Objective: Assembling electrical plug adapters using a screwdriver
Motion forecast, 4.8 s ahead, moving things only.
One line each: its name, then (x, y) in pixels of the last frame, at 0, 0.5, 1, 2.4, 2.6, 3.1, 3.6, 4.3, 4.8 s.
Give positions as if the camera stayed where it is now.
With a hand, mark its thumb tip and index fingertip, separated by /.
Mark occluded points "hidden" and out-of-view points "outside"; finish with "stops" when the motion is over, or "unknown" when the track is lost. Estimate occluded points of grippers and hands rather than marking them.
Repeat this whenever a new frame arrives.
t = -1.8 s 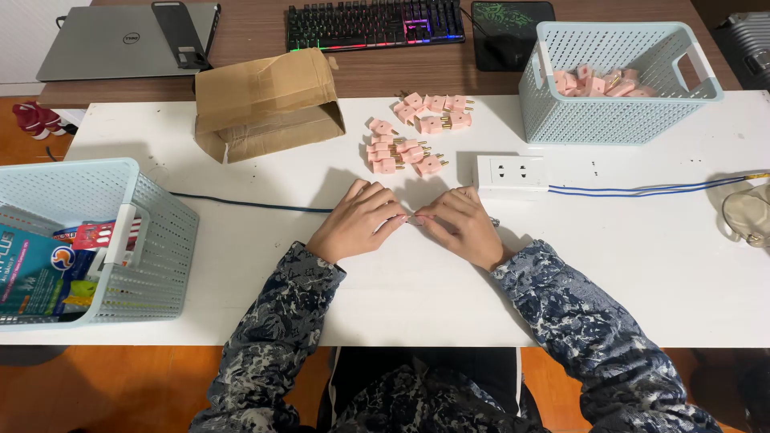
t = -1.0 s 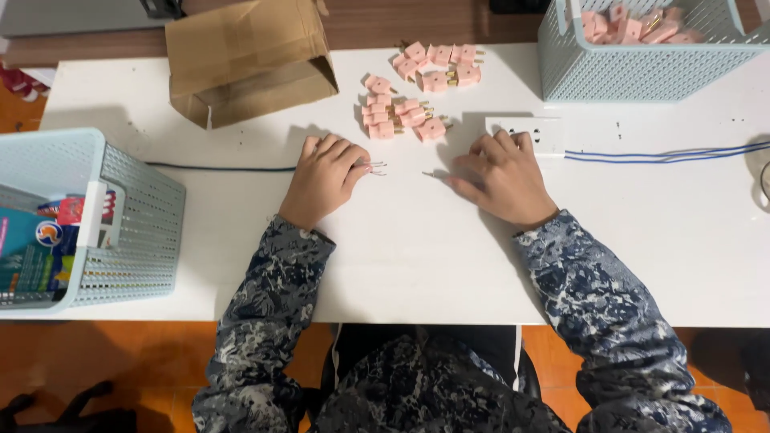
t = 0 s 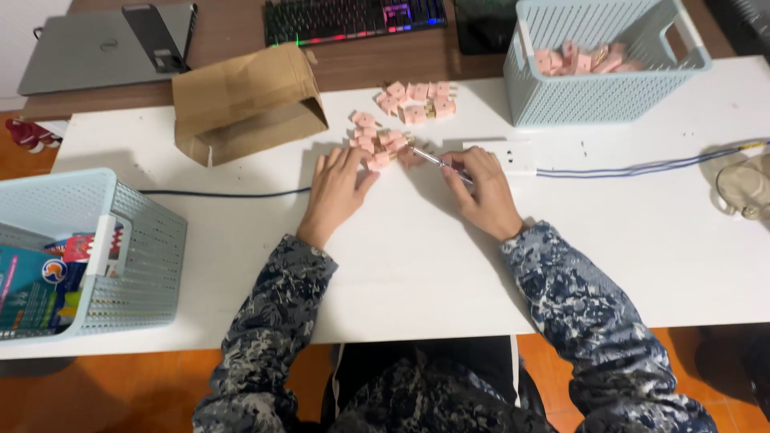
clear-handled screwdriver: (443, 166) (436, 153) (450, 168) (448, 173) (447, 175) (437, 166) (441, 177) (432, 182) (432, 182)
pink two-pin plug: (378, 161) (392, 179) (409, 204) (410, 199) (412, 200) (418, 213) stops
left hand: (374, 176)/(370, 160) (385, 186)/(391, 168) (397, 207)/(411, 197) (409, 209)/(424, 190) (406, 208)/(420, 192) (415, 222)/(425, 201) (416, 222)/(419, 199) (414, 221)/(417, 202) (415, 222)/(415, 204)
right hand: (444, 170)/(443, 161) (445, 157)/(438, 141) (435, 172)/(443, 164) (445, 178)/(467, 141) (444, 179)/(465, 142) (435, 173)/(454, 138) (438, 185)/(458, 148) (434, 190)/(446, 155) (432, 191)/(444, 156)

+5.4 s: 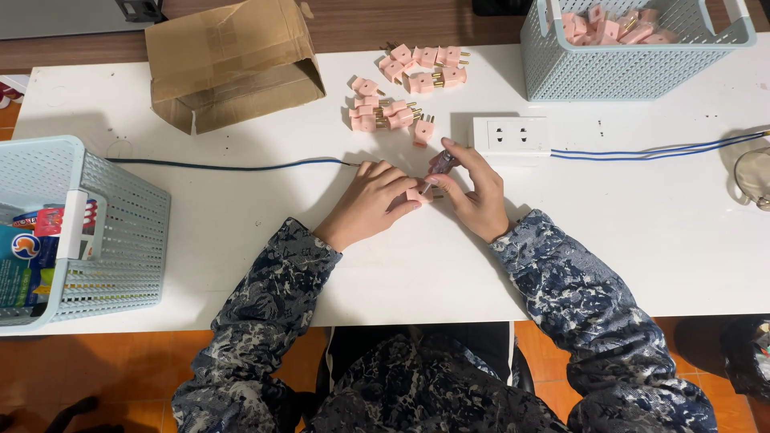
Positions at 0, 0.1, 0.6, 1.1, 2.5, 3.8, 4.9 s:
right hand: (436, 175)/(449, 139) (433, 178)/(446, 139) (434, 174)/(446, 138) (434, 174)/(446, 139) (433, 178)/(443, 141) (447, 172)/(455, 147) (430, 183)/(438, 160)

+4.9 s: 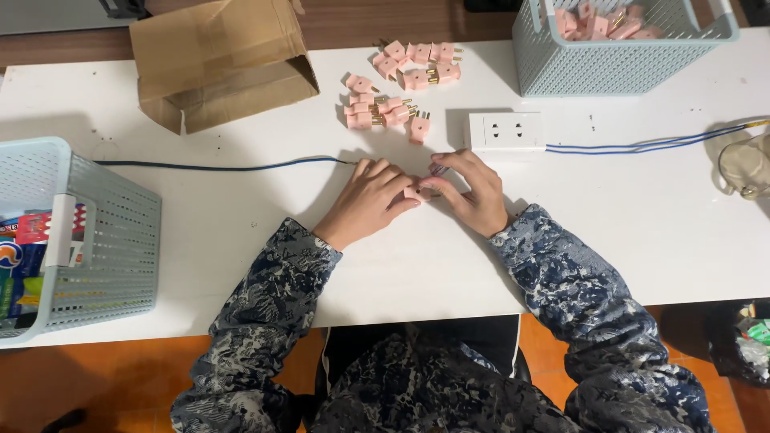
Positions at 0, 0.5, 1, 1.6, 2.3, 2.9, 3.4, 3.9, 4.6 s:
right hand: (427, 180)/(435, 156) (413, 177)/(416, 149) (420, 176)/(424, 151) (429, 178)/(424, 158) (423, 185)/(423, 157) (430, 176)/(426, 151) (427, 180)/(422, 150) (427, 179)/(427, 152) (424, 182)/(423, 157)

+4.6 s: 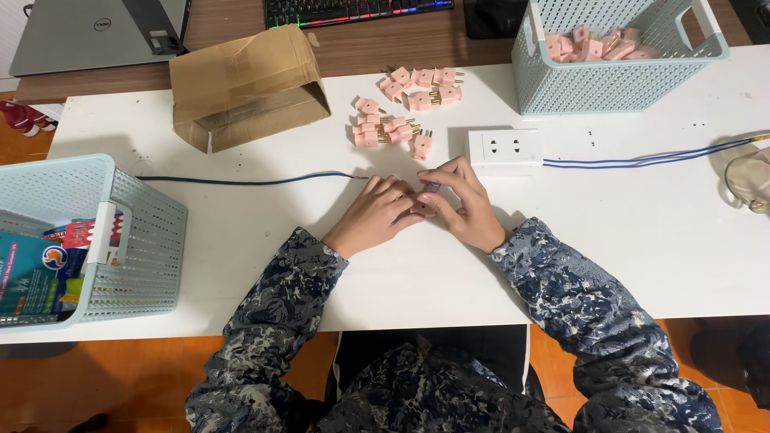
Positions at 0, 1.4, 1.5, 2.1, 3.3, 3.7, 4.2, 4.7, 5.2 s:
clear-handled screwdriver: (431, 190) (431, 186) (429, 190) (430, 189) (457, 165) (480, 141) (458, 185) (450, 217) (433, 218)
pink two-pin plug: (422, 208) (423, 209) (422, 209) (422, 209) (424, 205) (419, 196) (410, 193) (381, 164) (382, 163)
tiny metal screw: hidden hidden hidden hidden hidden (412, 199) (412, 199) (412, 199) (395, 196)
left hand: (422, 219)/(421, 205) (421, 219)/(416, 209) (421, 219)/(417, 209) (421, 219)/(419, 206) (425, 214)/(422, 203) (407, 201)/(420, 187) (401, 182)/(411, 171) (361, 156)/(369, 140) (363, 159)/(372, 144)
right hand: (425, 196)/(423, 172) (427, 192)/(422, 165) (425, 195)/(422, 169) (426, 194)/(422, 165) (457, 168)/(465, 132) (478, 155)/(487, 118) (439, 182)/(433, 172) (427, 217)/(422, 213) (416, 216)/(408, 206)

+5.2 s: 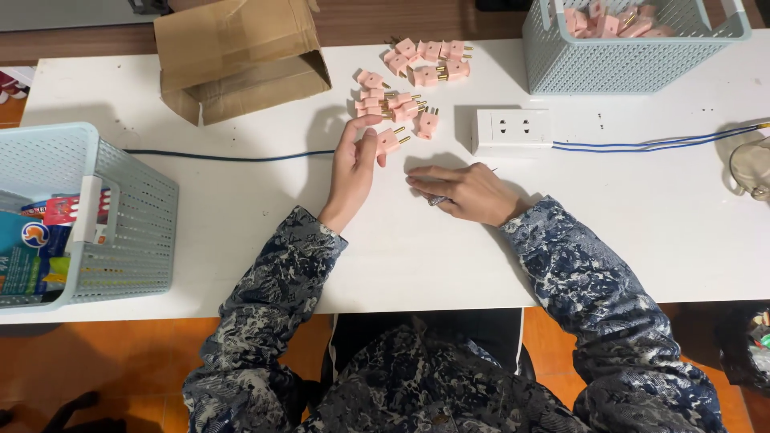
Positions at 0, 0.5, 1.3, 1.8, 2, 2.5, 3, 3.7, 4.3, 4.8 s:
clear-handled screwdriver: (440, 198) (442, 178) (483, 157) (455, 187) (451, 195) (453, 195) (456, 185) (480, 155) (440, 139) (450, 123)
pink two-pin plug: (387, 141) (385, 140) (403, 158) (413, 172) (420, 183) (425, 188) stops
pink plug cover: hidden hidden hidden hidden hidden hidden (437, 179) (467, 146) (432, 127) hidden
white socket box: (513, 129) (513, 129) (530, 118) (530, 118) (530, 118) (530, 118) (530, 118) (530, 118) (534, 112) (532, 112)
bunch of pink plugs: (384, 100) (384, 100) (384, 100) (384, 100) (384, 100) (384, 100) (384, 100) (384, 100) (385, 101) (391, 86)
pink two-pin plug: (427, 124) (427, 124) (427, 124) (427, 124) (427, 124) (427, 124) (427, 124) (427, 124) (436, 111) (443, 100)
tiny metal screw: (407, 174) (392, 157) stops
left hand: (370, 135)/(379, 120) (368, 133)/(378, 118) (389, 147)/(396, 135) (401, 158)/(404, 148) (412, 170)/(416, 159) (382, 151)/(391, 143) (384, 158)/(397, 150) (382, 148)/(397, 139) (382, 129)/(386, 95) (393, 105)/(401, 85)
right hand: (424, 197)/(415, 187) (425, 177)/(422, 164) (459, 154)/(458, 125) (419, 191)/(420, 148) (424, 197)/(421, 172) (429, 201)/(427, 179) (429, 195)/(428, 172) (460, 162)/(459, 140) (422, 142)/(421, 126) (450, 123)/(439, 106)

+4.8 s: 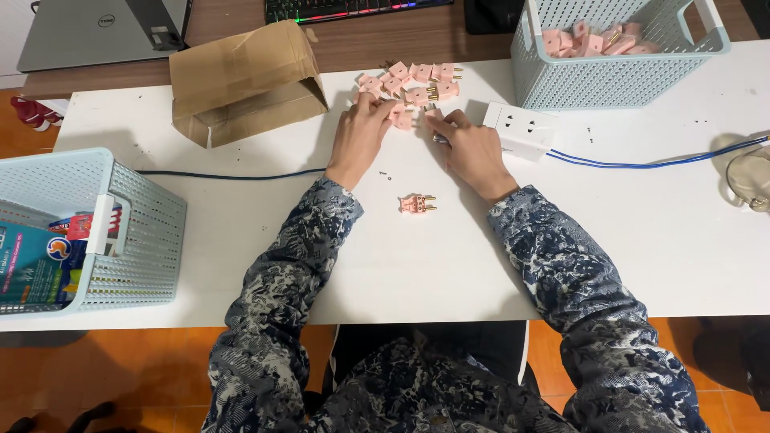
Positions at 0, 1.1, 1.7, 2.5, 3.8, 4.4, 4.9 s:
clear-handled screwdriver: (442, 140) (458, 165) (473, 132) (455, 144) (428, 166) (425, 176) (424, 174)
pink plug cover: hidden (452, 100) (419, 155) (419, 155) (419, 155) (419, 155) hidden
left hand: (388, 123)/(394, 105) (416, 222)/(416, 188) (414, 240)/(415, 201) (411, 219)/(412, 194) (418, 206)/(413, 195) stops
right hand: (441, 139)/(431, 123) (461, 168)/(453, 151) (461, 140)/(471, 114) (441, 155)/(450, 124) (422, 177)/(428, 143) (428, 180)/(417, 156) (425, 180)/(420, 152)

